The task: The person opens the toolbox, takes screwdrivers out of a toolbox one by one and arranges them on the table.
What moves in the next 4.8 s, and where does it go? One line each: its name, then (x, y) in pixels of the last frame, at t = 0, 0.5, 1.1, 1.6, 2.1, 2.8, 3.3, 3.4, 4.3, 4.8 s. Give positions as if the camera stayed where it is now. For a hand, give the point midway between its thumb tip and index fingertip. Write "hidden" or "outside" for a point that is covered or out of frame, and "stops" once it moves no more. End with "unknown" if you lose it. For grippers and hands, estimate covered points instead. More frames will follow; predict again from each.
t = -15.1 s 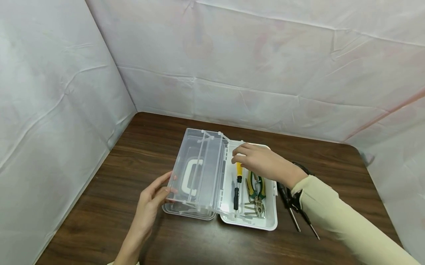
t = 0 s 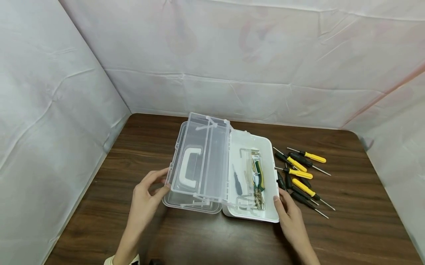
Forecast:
small black screwdriver: (237, 182) (237, 182) (237, 182) (237, 182) (237, 182) hidden hidden hidden (246, 182) (251, 175)
right hand: (274, 192) (275, 192) (270, 192) (271, 190) (270, 174) (244, 177) (242, 181) (242, 182) (243, 185) (248, 177)

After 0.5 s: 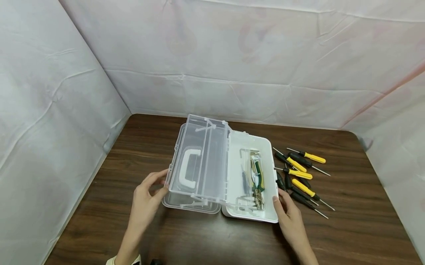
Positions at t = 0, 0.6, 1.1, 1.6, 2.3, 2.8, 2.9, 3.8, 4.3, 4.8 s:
small black screwdriver: (245, 182) (245, 182) (245, 182) (245, 182) hidden hidden hidden (244, 183) (249, 176) (265, 168)
right hand: (274, 192) (269, 192) (270, 190) (269, 174) (243, 178) (241, 182) (241, 182) (242, 186) (247, 178) (266, 172)

